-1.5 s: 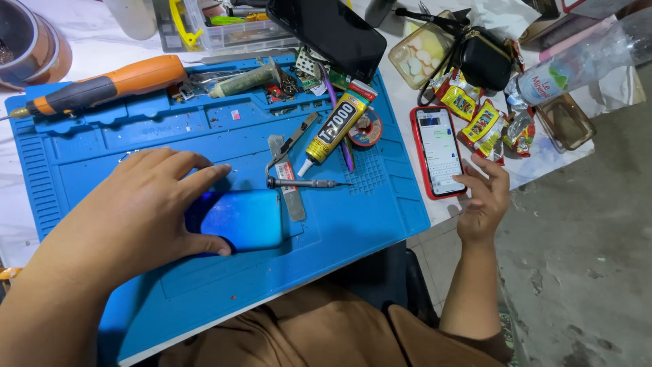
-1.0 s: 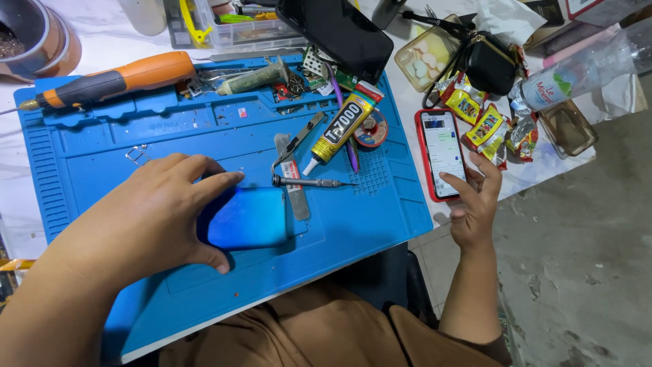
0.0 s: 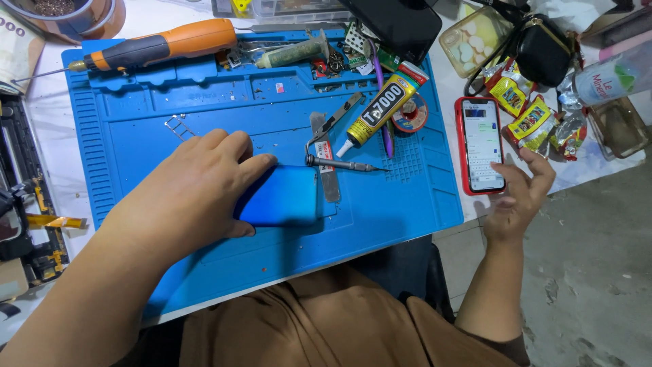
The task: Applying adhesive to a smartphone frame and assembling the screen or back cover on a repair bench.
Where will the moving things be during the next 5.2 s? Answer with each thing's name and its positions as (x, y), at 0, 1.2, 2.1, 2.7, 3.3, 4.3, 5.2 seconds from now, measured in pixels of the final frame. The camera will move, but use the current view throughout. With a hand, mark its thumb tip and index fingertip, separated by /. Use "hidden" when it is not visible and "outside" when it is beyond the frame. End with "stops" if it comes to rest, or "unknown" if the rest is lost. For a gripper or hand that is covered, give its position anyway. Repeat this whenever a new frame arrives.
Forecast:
blue Vivo smartphone: (271, 196) (270, 197) (270, 195) (270, 198) (264, 204) (241, 162) (268, 194)
left hand: (244, 238)/(267, 171) (246, 239)/(268, 168) (246, 238)/(270, 165) (245, 239)/(269, 169) (215, 216)/(224, 167) (154, 135)/(177, 124) (197, 247)/(160, 160)
right hand: (507, 199)/(494, 164) (530, 184)/(510, 157) (502, 185)/(528, 163) (514, 164)/(540, 144) (308, 234)/(279, 197) (286, 181)/(320, 184) (287, 220)/(305, 217)

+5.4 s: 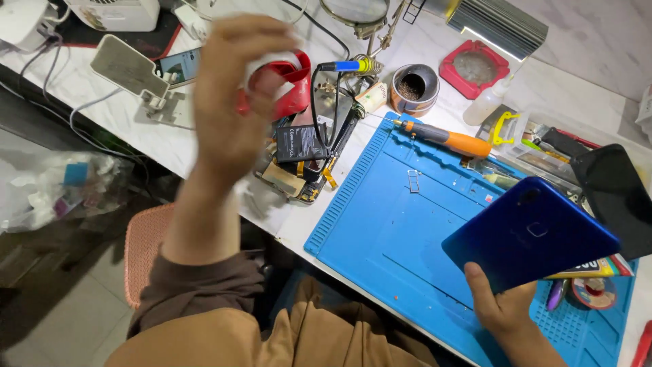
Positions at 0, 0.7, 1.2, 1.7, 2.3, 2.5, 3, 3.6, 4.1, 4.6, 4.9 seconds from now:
blue Vivo smartphone: (528, 236) (497, 222) (490, 225) (489, 226) (486, 226) (489, 227) (487, 227) (483, 227) (476, 229) (471, 233) (464, 233)
left hand: (273, 67)/(293, 45) (183, 77)/(214, 61) (185, 67)/(214, 65) (196, 65)/(215, 61) (182, 69)/(214, 65) (186, 64)/(211, 61) (184, 78)/(214, 62) (193, 69)/(214, 65) (193, 80)/(215, 61) (189, 26)/(199, 13) (185, 96)/(208, 72)
right hand: (472, 264)/(478, 257) (463, 258)/(467, 271) (462, 261)/(469, 274) (463, 260)/(471, 278) (461, 261)/(467, 270) (464, 262)/(467, 271) (462, 262)/(474, 279) (461, 261)/(473, 278) (459, 262)/(474, 287) (455, 267)/(467, 286) (452, 267)/(464, 284)

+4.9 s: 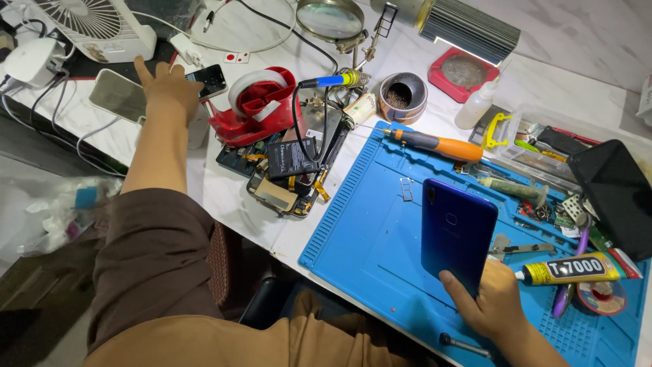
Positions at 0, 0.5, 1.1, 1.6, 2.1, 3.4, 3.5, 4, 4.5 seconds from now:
blue Vivo smartphone: (456, 238) (452, 233) (452, 233) (447, 235) (444, 236) (443, 235) (444, 234) (440, 236) (437, 238)
left hand: (180, 117)/(201, 93) (168, 116)/(173, 105) (157, 107)/(167, 115) (183, 84)/(201, 66) (172, 100)/(198, 90) (154, 104)/(168, 109) (152, 103)/(169, 111) (183, 98)/(207, 88) (185, 91)/(208, 85)

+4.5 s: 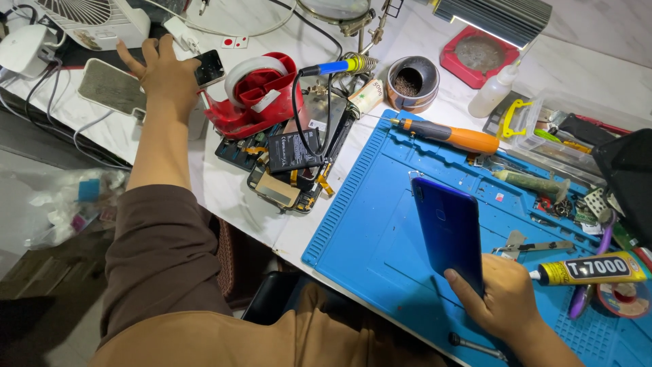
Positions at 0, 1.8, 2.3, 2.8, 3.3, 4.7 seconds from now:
blue Vivo smartphone: (448, 236) (439, 229) (494, 216) (478, 201) (468, 209) (446, 209)
left hand: (182, 78)/(206, 71) (81, 69)/(28, 47) (493, 207)/(498, 142) (464, 177)/(472, 171) (467, 182)/(475, 158) (456, 189)/(478, 205)
right hand: (451, 273)/(468, 289) (446, 267)/(458, 279) (473, 260)/(484, 278) (476, 237)/(496, 270) (466, 241)/(485, 278) (462, 252)/(479, 254)

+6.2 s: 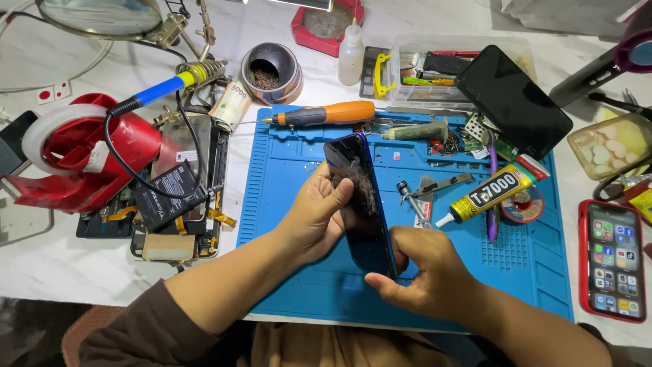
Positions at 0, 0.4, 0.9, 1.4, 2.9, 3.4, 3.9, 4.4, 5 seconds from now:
blue Vivo smartphone: (362, 207) (357, 200) (353, 196) (351, 192) (378, 235) (382, 238) (395, 255) (398, 259) (401, 234)
left hand: (350, 183)/(360, 157) (343, 181)/(348, 158) (340, 172)/(336, 164) (333, 168)/(331, 169) (399, 274)/(396, 283) (396, 282)/(393, 285) (399, 305)/(391, 288) (406, 305)/(393, 299) (358, 220)/(360, 215)
right hand: (369, 276)/(407, 269) (377, 254)/(413, 266) (376, 243)/(415, 263) (382, 246)/(412, 269) (397, 296)/(419, 289) (387, 296)/(430, 296) (404, 304)/(426, 298) (396, 311)/(425, 304) (447, 253)/(459, 255)

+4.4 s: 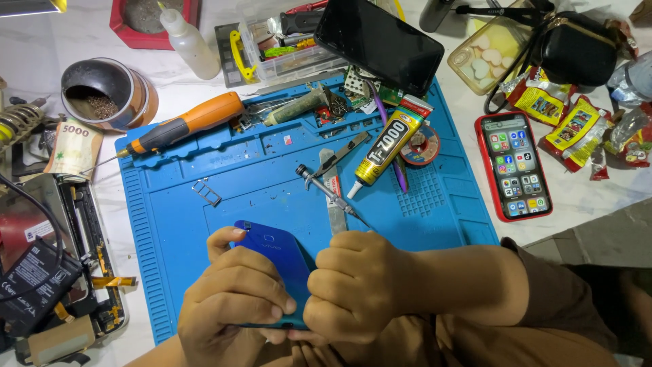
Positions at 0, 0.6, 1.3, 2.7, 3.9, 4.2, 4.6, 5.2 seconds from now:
blue Vivo smartphone: (273, 273) (293, 231) (258, 231) (251, 255) (261, 266) (260, 278) (260, 269) (259, 229)
left hand: (275, 334)/(276, 322) (259, 225)/(258, 220) (192, 227)/(210, 214) (262, 263)/(244, 247) (276, 277)/(252, 246) (260, 287)/(267, 266) (269, 299)/(271, 294) (271, 243)/(242, 214)
right hand: (288, 329)/(321, 305) (318, 248)/(342, 239) (285, 253)/(329, 235) (275, 266)/(314, 256) (267, 292)/(311, 261) (272, 286)/(293, 261) (271, 293)/(268, 270) (286, 232)/(292, 221)

